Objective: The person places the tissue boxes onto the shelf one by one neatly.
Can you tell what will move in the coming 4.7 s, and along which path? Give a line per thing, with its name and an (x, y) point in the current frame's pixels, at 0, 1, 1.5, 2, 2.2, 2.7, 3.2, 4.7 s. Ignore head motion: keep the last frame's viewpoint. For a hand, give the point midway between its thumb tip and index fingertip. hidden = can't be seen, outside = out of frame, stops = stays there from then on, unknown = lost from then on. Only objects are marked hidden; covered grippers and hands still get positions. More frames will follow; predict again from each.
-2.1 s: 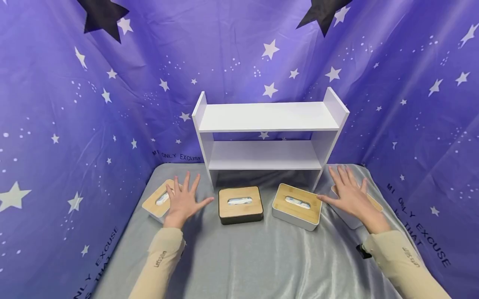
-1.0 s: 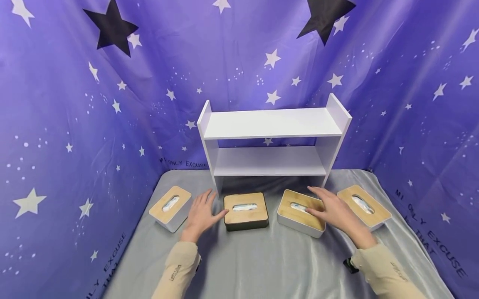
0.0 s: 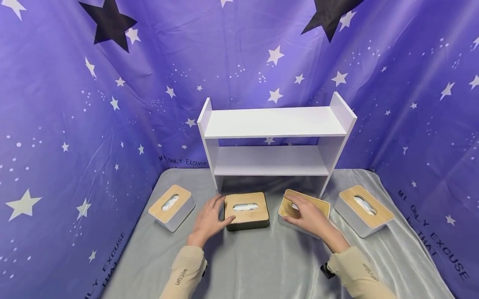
dark green tissue box with wooden lid: (246, 211) (246, 211) (246, 211) (246, 210) (245, 210) (244, 210) (245, 205) (247, 164)
left hand: (233, 208) (237, 213) (237, 214) (232, 215) (232, 216) (230, 215) (229, 209) (230, 166)
right hand: (288, 208) (273, 213) (270, 214) (268, 215) (269, 215) (268, 216) (270, 213) (272, 166)

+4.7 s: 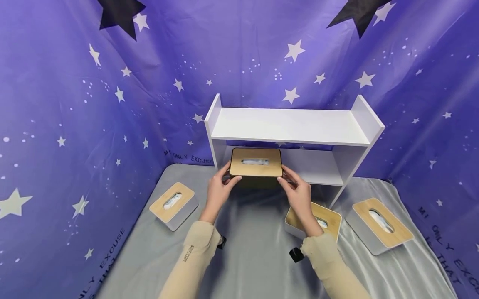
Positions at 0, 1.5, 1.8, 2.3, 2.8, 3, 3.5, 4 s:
dark green tissue box with wooden lid: (256, 167) (251, 157) stops
left hand: (238, 169) (234, 167) (238, 179) (260, 195) (285, 201) (291, 204) (298, 212) (300, 217)
right hand: (284, 172) (278, 168) (292, 175) (314, 185) (334, 199) (339, 206) (343, 217) (342, 227)

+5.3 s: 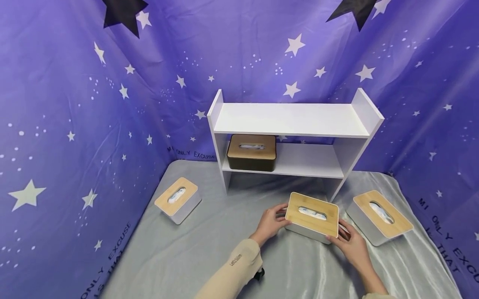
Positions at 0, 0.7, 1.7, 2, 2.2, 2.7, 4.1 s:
white tissue box with bamboo lid: (312, 218) (309, 210) (317, 190) (315, 184) (314, 184) (313, 178) (314, 166)
left hand: (294, 215) (290, 209) (294, 191) (294, 187) (293, 185) (293, 178) (296, 165)
right hand: (337, 229) (337, 221) (349, 201) (346, 195) (344, 193) (343, 187) (345, 177)

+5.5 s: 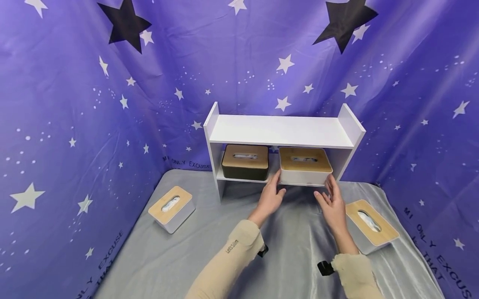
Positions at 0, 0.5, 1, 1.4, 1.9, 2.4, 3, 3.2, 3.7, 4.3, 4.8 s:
pale grey tissue box with wooden lid: (172, 208) (172, 208) (172, 208) (172, 208) (172, 208) (172, 208) (172, 208) (173, 207) (176, 211) (186, 213) (205, 209)
left hand: (286, 180) (284, 191) (266, 202) (240, 206) (196, 202) (165, 205) (163, 217) (163, 217) (164, 218) (172, 217) (189, 211)
right hand: (328, 184) (311, 197) (277, 204) (254, 211) (251, 218) (254, 218) (256, 220) (257, 220) (258, 220) (256, 217) (250, 207)

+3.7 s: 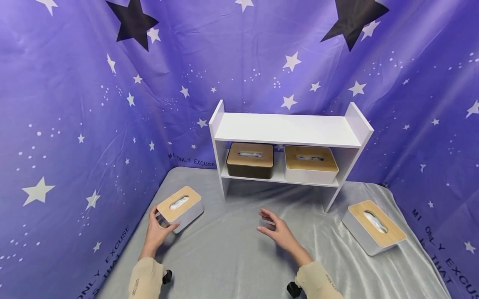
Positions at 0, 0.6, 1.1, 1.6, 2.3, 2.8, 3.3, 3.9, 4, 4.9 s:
pale grey tissue box with wooden lid: (180, 208) (190, 211) (209, 207) (234, 197) (250, 154) (254, 128) (252, 119) stops
left hand: (169, 216) (177, 214) (194, 208) (216, 198) (230, 157) (235, 126) (233, 115) (230, 113) (229, 116) (250, 191)
right hand: (263, 219) (261, 215) (255, 206) (261, 199) (282, 160) (284, 129) (277, 116) (276, 117) (277, 120) (336, 197)

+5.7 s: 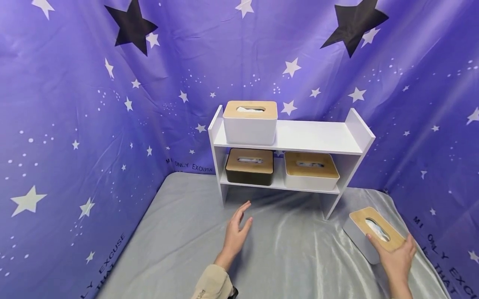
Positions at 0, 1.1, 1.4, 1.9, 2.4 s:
pale grey tissue box with wooden lid: (375, 235) (372, 237) (368, 232) (353, 222) (349, 195)
left hand: (255, 212) (278, 215) (298, 213) (321, 207) (321, 185)
right hand: (399, 237) (400, 243) (393, 237) (382, 223) (379, 200)

